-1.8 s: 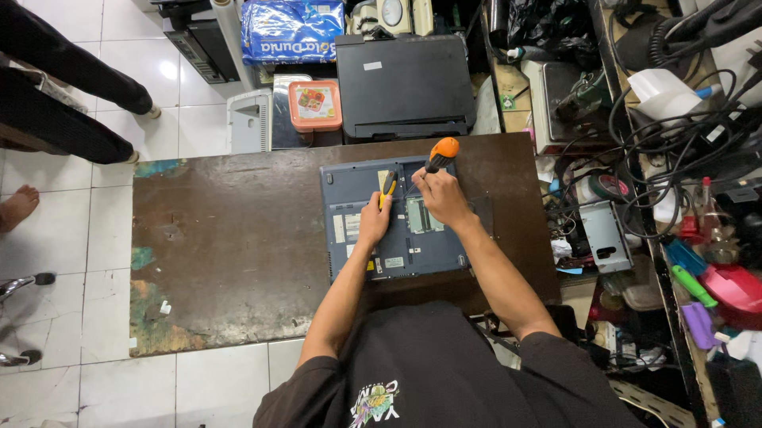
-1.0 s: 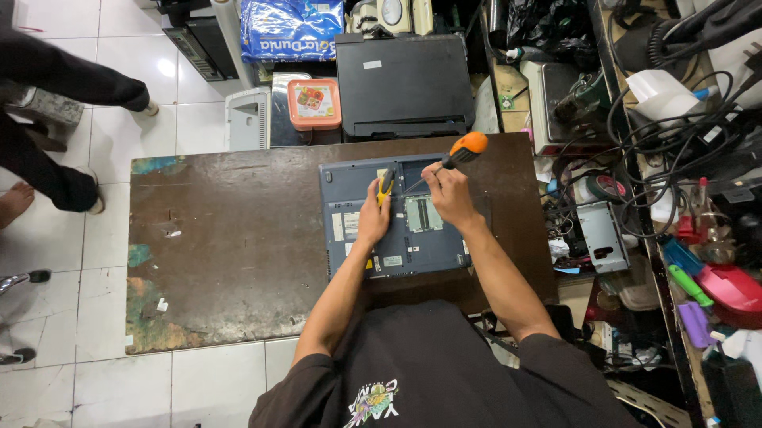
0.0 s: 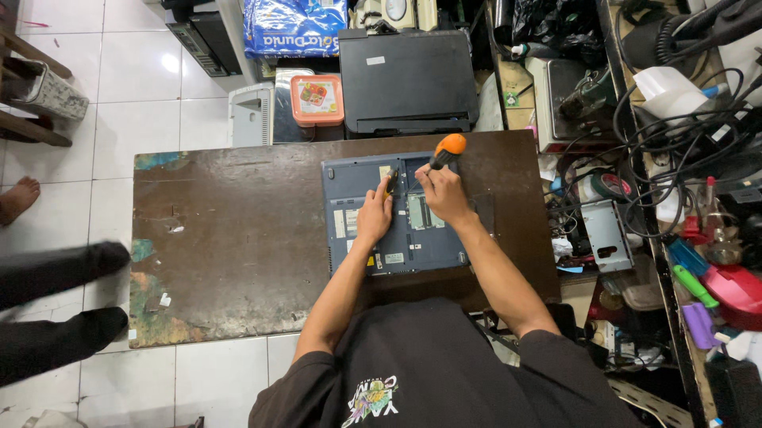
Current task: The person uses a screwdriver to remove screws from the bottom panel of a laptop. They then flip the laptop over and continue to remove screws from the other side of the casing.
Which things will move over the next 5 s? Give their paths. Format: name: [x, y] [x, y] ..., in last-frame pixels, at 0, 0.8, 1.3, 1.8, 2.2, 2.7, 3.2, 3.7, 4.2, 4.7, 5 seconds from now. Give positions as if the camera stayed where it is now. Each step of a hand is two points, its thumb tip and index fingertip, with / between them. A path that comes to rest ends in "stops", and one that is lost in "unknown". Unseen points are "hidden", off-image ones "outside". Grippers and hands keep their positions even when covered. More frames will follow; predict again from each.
long orange-and-black screwdriver: [436, 162] [457, 160] [452, 165] [449, 166] [449, 166] [451, 166] [450, 165] [449, 165] [450, 166] [447, 168] [437, 175]
left hand: [391, 199]/[389, 177] [384, 207]/[385, 182] [386, 211]/[389, 195] [387, 211]/[388, 199] [387, 212]/[389, 199] [387, 212]/[388, 199] [400, 208]/[396, 194] [402, 214]/[397, 196] stops
right hand: [416, 172]/[418, 180] [432, 168]/[430, 175] [431, 170]/[430, 178] [428, 171]/[427, 178] [426, 171]/[426, 178] [428, 170]/[427, 177] [428, 170]/[428, 178] [426, 171]/[427, 178] [428, 173]/[427, 180] [424, 175]/[425, 182] [410, 179]/[423, 195]

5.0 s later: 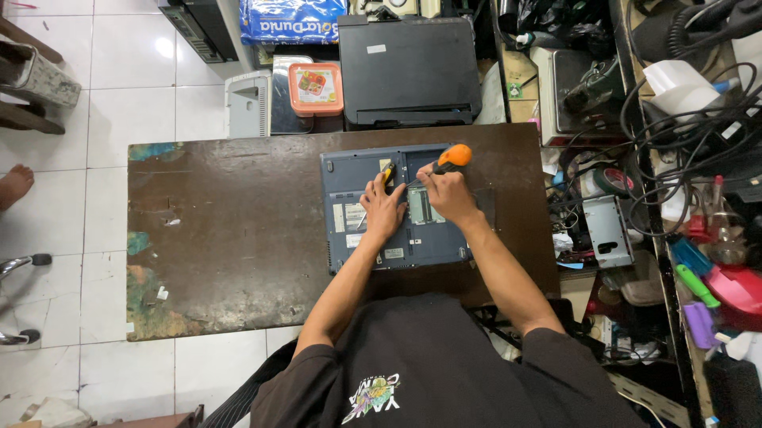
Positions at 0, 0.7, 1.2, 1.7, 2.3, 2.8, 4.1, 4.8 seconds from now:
long orange-and-black screwdriver: [439, 168] [440, 159] [450, 156] [447, 156] [447, 159] [448, 158] [484, 171] [483, 187]
left hand: [404, 207]/[402, 188] [404, 207]/[401, 188] [405, 207]/[400, 188] [405, 207]/[399, 188] [405, 207]/[399, 188] [404, 208]/[399, 187] [395, 201]/[395, 187] [368, 215]/[353, 191]
right hand: [412, 172]/[424, 188] [416, 171]/[414, 173] [418, 170]/[417, 170] [418, 171]/[417, 173] [417, 172]/[417, 173] [417, 172]/[417, 173] [485, 201]/[485, 210] [459, 206]/[469, 199]

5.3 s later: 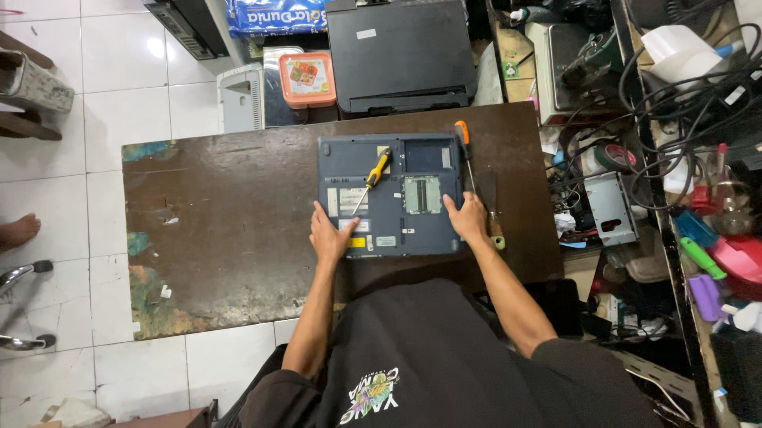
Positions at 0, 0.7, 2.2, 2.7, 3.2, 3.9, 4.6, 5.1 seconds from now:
dark blue laptop: [391, 196] [372, 196] [376, 199] [376, 181] [369, 182] [363, 182] [379, 171] [379, 171]
small yellow-and-black screwdriver: [370, 183] [370, 183] [425, 162] [427, 205] [428, 176] [417, 135] [446, 187] [447, 194]
left hand: [359, 221]/[316, 203] [345, 195]/[307, 174] [383, 232]/[362, 207] [364, 197]/[364, 171] [369, 207]/[364, 181] [384, 224]/[375, 194] [368, 209]/[379, 185] [352, 229]/[327, 206]
right hand: [446, 195]/[462, 194] [414, 193]/[412, 170] [427, 165]/[436, 158] [432, 210]/[436, 204] [427, 185]/[432, 180] [418, 146]/[419, 127] [448, 188]/[458, 166] [447, 190]/[459, 167]

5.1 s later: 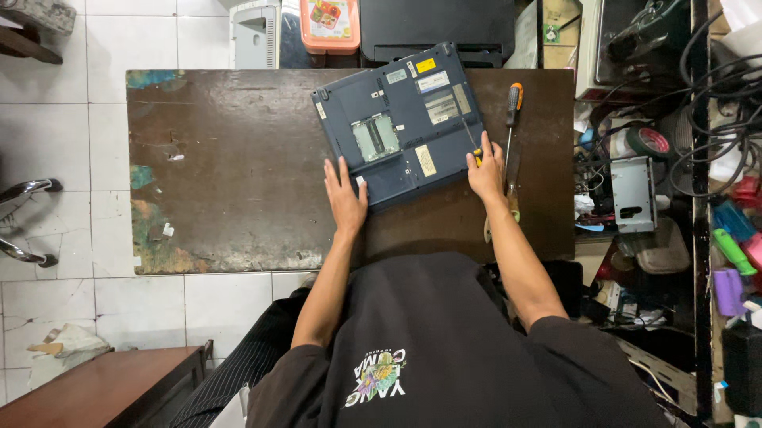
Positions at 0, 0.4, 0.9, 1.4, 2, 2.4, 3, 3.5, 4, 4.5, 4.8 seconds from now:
small yellow-and-black screwdriver: [477, 152] [474, 161] [474, 170] [395, 199] [362, 207] [366, 205] [340, 191] [341, 193] [342, 195] hidden hidden
left hand: [365, 185]/[341, 157] [352, 171]/[334, 150] [336, 168]/[331, 152] [342, 181]/[339, 170] [338, 192]/[334, 172] [340, 192]/[334, 174] [341, 196]/[340, 179] [339, 207]/[348, 198] [351, 204]/[353, 196] [352, 202]/[356, 193] [350, 206]/[344, 201]
right hand: [469, 155]/[484, 131] [466, 166]/[484, 143] [464, 175]/[482, 151] [392, 210]/[394, 196] [371, 217]/[365, 209] [368, 212]/[364, 207] [356, 198]/[353, 201] [347, 199]/[347, 205] [334, 209]/[335, 182] [349, 194]/[345, 193] [339, 202]/[335, 195]

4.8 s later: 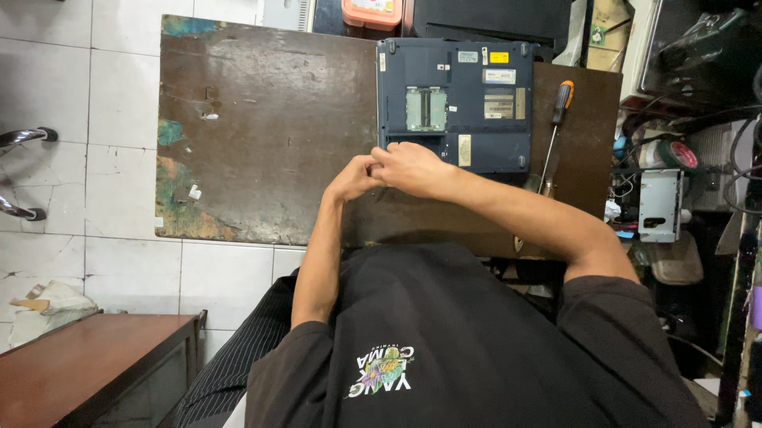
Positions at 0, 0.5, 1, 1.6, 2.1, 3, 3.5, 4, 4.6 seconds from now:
left hand: [389, 185]/[384, 179] [390, 181]/[390, 168] [389, 181]/[388, 172] [395, 184]/[393, 171] [392, 185]/[390, 170] [393, 183]/[398, 167] [390, 183]/[396, 165] [390, 184]/[397, 171] [390, 184]/[392, 163]
right hand: [387, 180]/[385, 172] [391, 173]/[390, 160] [397, 171]/[389, 167] [392, 178]/[388, 158] [391, 181]/[397, 164] [413, 172]/[401, 177] [411, 173]/[400, 177] [407, 173]/[401, 179] [386, 175]/[386, 164]

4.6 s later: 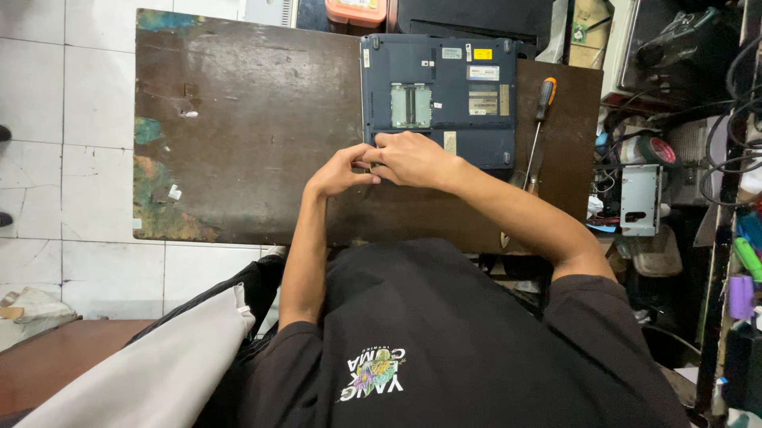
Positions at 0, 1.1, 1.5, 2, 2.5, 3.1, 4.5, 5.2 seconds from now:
right hand: [375, 172]/[375, 162] [381, 178]/[358, 119] [416, 180]/[350, 147] [385, 171]/[387, 158] [381, 185]/[382, 161] [386, 180]/[382, 169] [373, 179]/[374, 161] [383, 182]/[385, 180]

